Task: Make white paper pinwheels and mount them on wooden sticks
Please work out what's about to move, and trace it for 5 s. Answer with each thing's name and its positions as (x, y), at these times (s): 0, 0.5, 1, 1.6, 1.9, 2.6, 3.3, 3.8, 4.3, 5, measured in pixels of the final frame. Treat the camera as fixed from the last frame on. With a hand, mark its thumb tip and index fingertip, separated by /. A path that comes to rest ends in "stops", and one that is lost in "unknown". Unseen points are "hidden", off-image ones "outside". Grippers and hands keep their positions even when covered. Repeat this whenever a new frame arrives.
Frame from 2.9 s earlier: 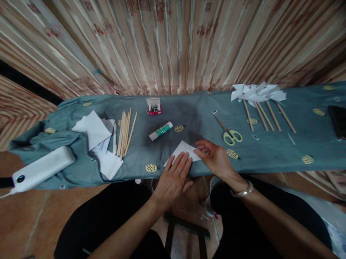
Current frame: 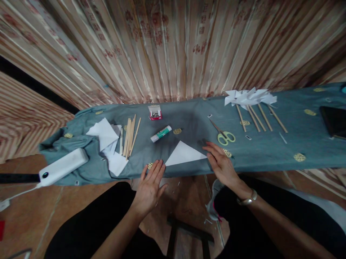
white square paper sheet: (184, 154) (182, 150) (185, 146) (188, 142) (185, 136) (167, 113) (174, 115) (178, 116) (178, 116) (180, 118)
green-handled scissors: (221, 134) (221, 134) (221, 134) (220, 131) (221, 133) (201, 138) (200, 147) stops
left hand: (164, 182)/(166, 165) (162, 171)/(158, 154) (181, 153)/(177, 160) (179, 144)/(176, 148) (175, 137)/(175, 140) (159, 118)/(159, 122) (165, 120)/(164, 124) (168, 121)/(168, 125) (169, 121)/(169, 126) (172, 123)/(171, 126)
right hand: (208, 154)/(201, 149) (201, 156)/(199, 157) (205, 147)/(201, 145) (221, 135)/(220, 128) (223, 139)/(224, 134) (204, 141)/(196, 140) (200, 151)/(189, 147) (197, 152)/(189, 150) stops

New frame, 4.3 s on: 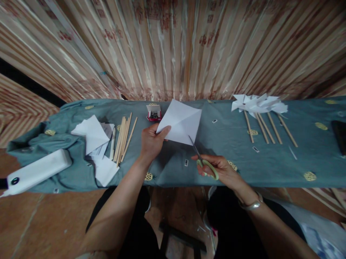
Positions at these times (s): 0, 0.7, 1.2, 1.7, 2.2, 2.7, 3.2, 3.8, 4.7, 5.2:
white square paper sheet: (181, 121) (183, 123) (186, 126) (188, 129) (188, 130) (188, 130) (189, 131) (178, 123) (202, 137) (192, 137)
green-handled scissors: (201, 160) (201, 158) (202, 157) (202, 157) (203, 157) (203, 157) (203, 157) (217, 159) (227, 135) (216, 136)
left hand: (170, 127)/(169, 131) (174, 129)/(172, 132) (177, 131)/(175, 135) (178, 134)/(176, 137) (179, 135)/(177, 139) (179, 135)/(177, 140) (179, 135)/(177, 140) (170, 129)/(169, 132) (199, 152)/(195, 141) (192, 153)/(192, 144)
right hand: (201, 168)/(191, 161) (199, 168)/(192, 160) (200, 167)/(192, 159) (201, 167)/(193, 160) (201, 167)/(195, 160) (202, 167)/(196, 160) (201, 167)/(195, 161) (217, 167)/(207, 164) (211, 140)/(217, 135) (201, 142)/(205, 137)

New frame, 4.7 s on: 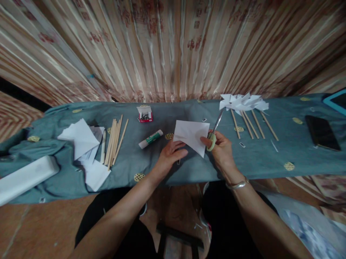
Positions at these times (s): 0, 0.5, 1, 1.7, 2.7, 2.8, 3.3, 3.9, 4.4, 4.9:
white square paper sheet: (191, 136) (182, 137) (176, 133) (162, 121) (165, 122) (165, 122) (164, 122) (168, 124) (170, 125) (171, 126)
green-handled scissors: (214, 132) (204, 134) (201, 137) (182, 163) (180, 161) (180, 161) (181, 160) stops
left hand: (188, 150)/(185, 140) (183, 152)/(182, 143) (181, 142)/(176, 135) (169, 128)/(164, 125) (170, 129)/(164, 126) (170, 129)/(164, 126) (169, 133)/(165, 135) (171, 135)/(167, 133) (172, 137)/(170, 135) (173, 138)/(170, 138)
right hand: (200, 138)/(205, 134) (190, 141)/(195, 136) (186, 145)/(192, 141) (175, 172)/(173, 168) (174, 170)/(173, 166) (174, 170)/(173, 167) (175, 169)/(175, 166) (175, 169)/(175, 165) (175, 167)/(175, 164) (176, 166)/(175, 164)

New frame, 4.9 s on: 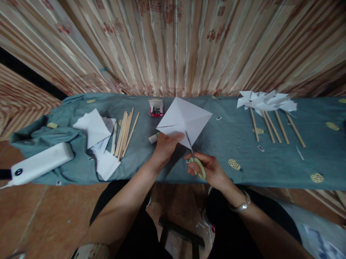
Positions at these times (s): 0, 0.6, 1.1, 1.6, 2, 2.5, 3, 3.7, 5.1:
green-handled scissors: (194, 156) (194, 155) (194, 155) (195, 155) (195, 155) (195, 155) (194, 155) (227, 139) (213, 149)
left hand: (185, 134)/(182, 134) (188, 136)/(184, 136) (188, 137)/(184, 136) (189, 138)/(185, 138) (188, 138)/(185, 136) (189, 138)/(186, 136) (189, 138)/(185, 133) (183, 139)/(182, 133) (174, 121)/(174, 120)
right hand: (187, 164)/(185, 162) (188, 162)/(185, 159) (188, 162)/(185, 159) (187, 163)/(186, 159) (187, 162)/(186, 159) (187, 162)/(186, 159) (187, 162)/(186, 160) (226, 140)/(213, 139) (211, 152)/(199, 151)

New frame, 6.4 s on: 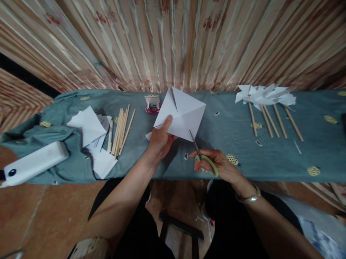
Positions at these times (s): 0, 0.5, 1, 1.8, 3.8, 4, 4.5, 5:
white square paper sheet: (180, 114) (179, 114) (180, 116) (185, 121) (186, 123) (186, 123) (178, 115) (183, 127)
green-handled scissors: (200, 155) (200, 155) (199, 154) (200, 153) hidden (199, 152) (202, 154) (230, 131)
left hand: (172, 116)/(173, 115) (171, 117)/(173, 115) (171, 118)/(173, 117) (179, 120)/(178, 121) (180, 122)/(180, 124) (179, 123)/(180, 123) (169, 117)/(171, 116) (178, 124)/(176, 124)

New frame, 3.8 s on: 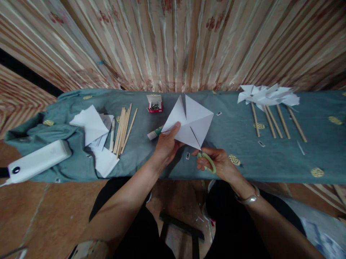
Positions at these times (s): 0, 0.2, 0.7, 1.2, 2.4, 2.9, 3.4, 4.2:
white square paper sheet: (188, 122) (188, 122) (180, 115) (185, 126) (195, 130) (186, 128) (176, 114) (181, 116)
green-handled scissors: hidden (201, 152) (204, 154) (233, 131) (224, 132) (213, 140) (198, 159) (197, 157)
left hand: (182, 122)/(182, 124) (181, 122)/(182, 123) (171, 117)/(173, 115) (180, 123)/(178, 124) (204, 142)/(200, 139) (192, 134)/(186, 125) (182, 121)/(173, 109) (186, 124)/(179, 112)

